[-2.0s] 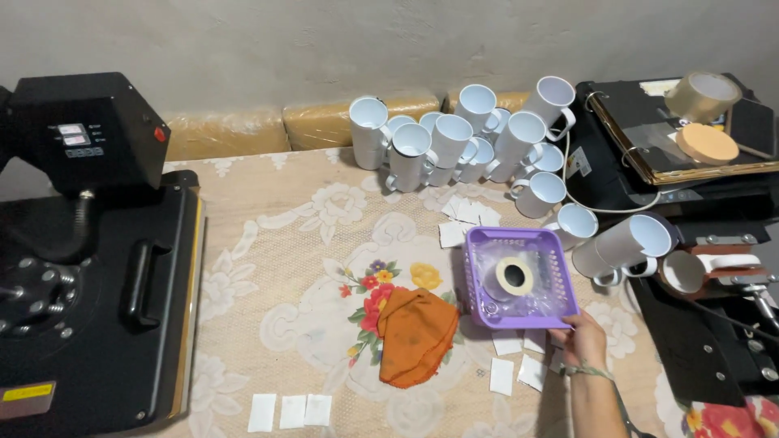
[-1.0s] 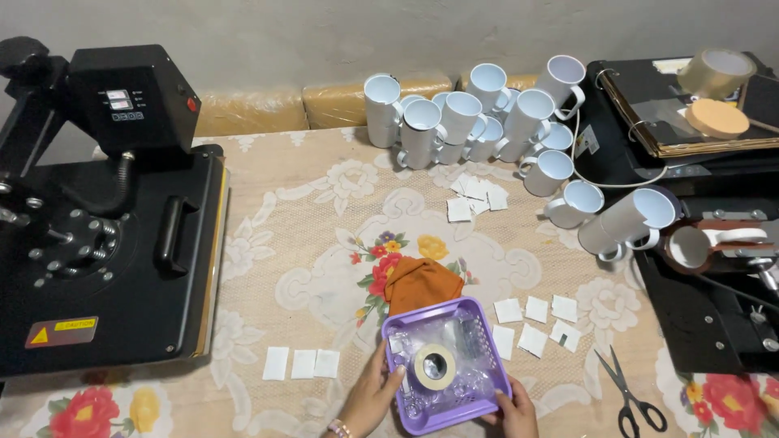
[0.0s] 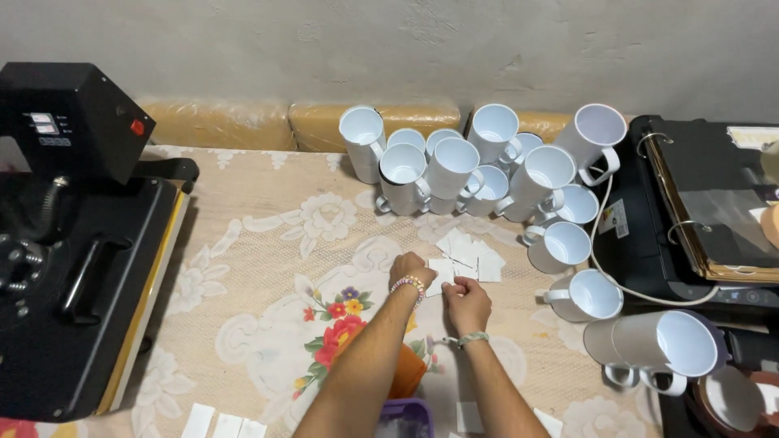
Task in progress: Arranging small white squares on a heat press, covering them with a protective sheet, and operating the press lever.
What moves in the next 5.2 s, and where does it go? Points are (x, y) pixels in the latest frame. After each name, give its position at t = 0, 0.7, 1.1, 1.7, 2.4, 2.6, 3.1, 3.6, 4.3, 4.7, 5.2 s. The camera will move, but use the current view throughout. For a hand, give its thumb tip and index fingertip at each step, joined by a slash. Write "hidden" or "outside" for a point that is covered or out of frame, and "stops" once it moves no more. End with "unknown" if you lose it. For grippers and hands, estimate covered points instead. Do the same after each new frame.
small stack of white squares: (441, 274) (435, 268) (420, 274) (303, 298) (289, 327) stops
bunch of white squares: (472, 254) (472, 254) (472, 254) (472, 254) (475, 263) (476, 261) (476, 262) (471, 261) (309, 313) (312, 298) (312, 298)
small white square: hidden hidden hidden hidden hidden hidden hidden (457, 281) (457, 281) (457, 281) (452, 266)
left hand: (432, 274)/(424, 265) (433, 276)/(428, 262) (417, 276)/(410, 259) (306, 301)/(295, 283) (465, 256)/(442, 240) (471, 260)/(443, 242) (471, 263)/(453, 247) (463, 264)/(454, 252) (304, 336)/(294, 327) (290, 337)/(270, 319) outside
right hand: (445, 283)/(454, 279) (440, 282)/(448, 278) (435, 285)/(442, 278) (472, 295)/(475, 288) (480, 278)/(509, 261) (474, 281)/(500, 261) (474, 279)/(501, 264) (470, 271)/(481, 262) (322, 316)/(329, 297) (360, 282)/(370, 264) (450, 273)/(466, 258)

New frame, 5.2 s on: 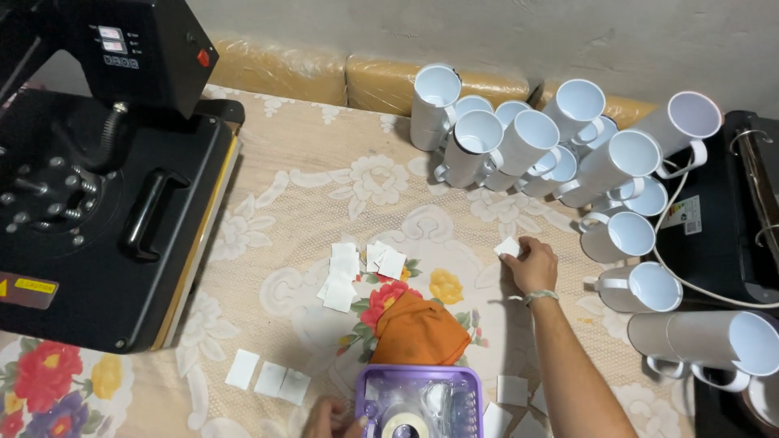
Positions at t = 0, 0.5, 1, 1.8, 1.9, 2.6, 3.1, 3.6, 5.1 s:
purple plastic basket with tape roll: (420, 406) (423, 407) (406, 401) (494, 258) (496, 256) (526, 241) stops
small white square: (508, 248) (504, 253) (510, 265) (595, 375) (593, 377) (549, 366) (417, 298) (376, 292) (376, 289)
left hand: (363, 413)/(341, 404) outside/(359, 435) (356, 428)/(340, 422) (455, 260)/(454, 254) (458, 258)/(457, 251) (460, 258)/(449, 249) (357, 384)/(357, 380) (325, 423)/(329, 418) outside
right hand: (504, 255)/(521, 242) (501, 258)/(516, 253) (505, 267)/(516, 259) (589, 374)/(607, 364) (589, 377)/(607, 368) (542, 368)/(555, 354) (412, 301)/(420, 285) (374, 296)/(383, 285) outside

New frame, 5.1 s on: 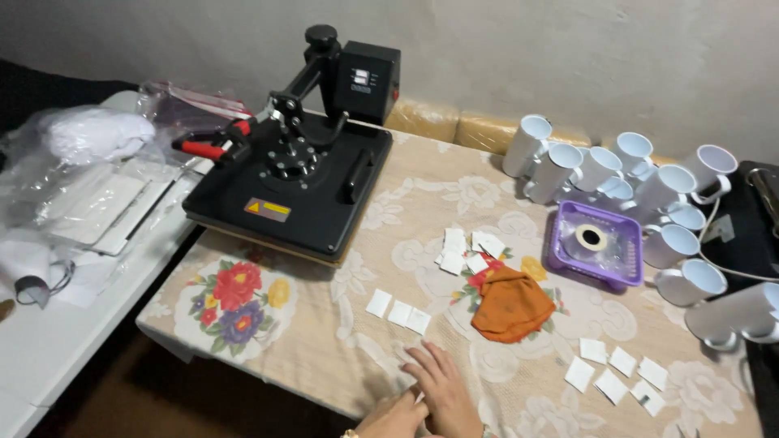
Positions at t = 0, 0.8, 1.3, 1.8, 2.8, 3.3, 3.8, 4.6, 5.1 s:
left hand: (435, 430)/(430, 401) (197, 163)/(196, 150) (249, 136)/(246, 112) (248, 138)/(249, 119) (241, 138)/(242, 122) stops
right hand: (422, 387)/(408, 366) (182, 163)/(180, 129) (213, 144)/(210, 125) (213, 136)/(211, 125) (202, 130)/(200, 119) (193, 129)/(198, 119) stops

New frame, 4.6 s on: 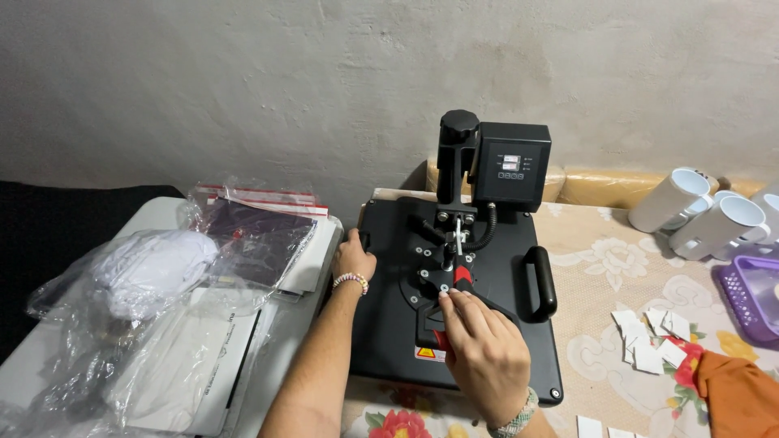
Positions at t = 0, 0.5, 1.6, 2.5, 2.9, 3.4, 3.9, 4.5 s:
black swing-away heat press with red-grip lever: (444, 279) (444, 279) (445, 278) (439, 282) (443, 280) (443, 275) (431, 287) (426, 286)
left hand: (364, 255)/(357, 234) (363, 255)/(358, 235) (364, 255)/(357, 234) (360, 257)/(360, 231) (359, 253)/(355, 230) (362, 251)/(351, 233) (363, 247)/(351, 240) (357, 265)/(347, 267)
right hand: (450, 317)/(441, 294) (456, 316)/(445, 298) (460, 320)/(449, 296) (451, 295)/(448, 281) (465, 145)/(460, 141) (451, 102)/(452, 105) (529, 254)/(525, 214) (637, 321)/(628, 293)

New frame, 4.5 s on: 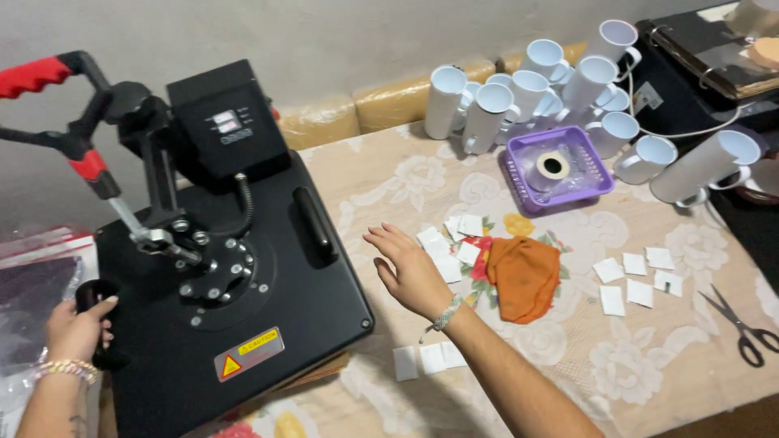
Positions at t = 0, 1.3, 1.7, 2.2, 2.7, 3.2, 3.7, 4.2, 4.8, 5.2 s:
black swing-away heat press with red-grip lever: (222, 282) (313, 152) (318, 145) (311, 149) stops
brown protective sheet: (316, 372) (316, 372) (316, 372) (316, 372) (316, 372) (316, 372) (181, 303) (176, 363) (256, 437) outside
left hand: (120, 296)/(106, 303) (300, 203)/(290, 210) (310, 188)/(306, 196) (335, 271)/(334, 266) outside/(135, 423) (112, 432)/(115, 411) (69, 406)/(73, 398) outside outside outside
right hand: (382, 263)/(368, 237) (525, 307)/(515, 296) (523, 320)/(514, 310) (478, 359)/(467, 348) (377, 353)/(365, 338) (353, 346)/(345, 339) (352, 314)/(348, 313) (375, 387)/(371, 382) outside unknown

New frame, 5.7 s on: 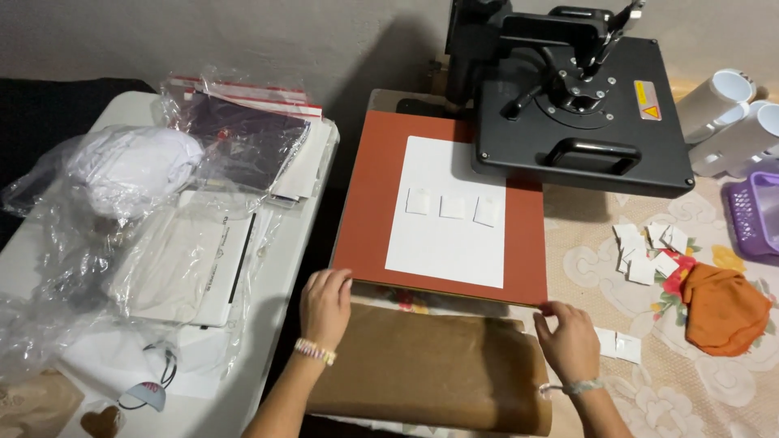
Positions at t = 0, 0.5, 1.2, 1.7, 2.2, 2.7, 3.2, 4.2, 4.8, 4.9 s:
small white square: (419, 202) (420, 205) (457, 226) (758, 357) outside outside hidden hidden outside outside
small white square: (453, 207) (453, 207) (453, 207) (453, 207) (453, 207) (453, 207) (453, 207) (457, 212) (488, 242) (538, 275)
small white square: (486, 212) (486, 212) (486, 212) (486, 212) (486, 212) (486, 212) (486, 212) (487, 215) (560, 259) (630, 295)
left hand: (348, 279)/(351, 271) (424, 205)/(418, 185) (450, 237)/(450, 220) (697, 360)/(691, 335) (712, 378)/(697, 365) (622, 370)/(616, 362) (468, 306)/(469, 300) (454, 223)/(448, 204) (479, 252)/(478, 237) (526, 282)/(526, 268)
right hand: (533, 314)/(536, 312) (473, 299)/(473, 299) (509, 303)/(512, 290) (716, 365)/(704, 359) outside outside (619, 322)/(617, 321) (485, 224)/(494, 206) (564, 262)/(570, 255) (634, 303)/(641, 297)

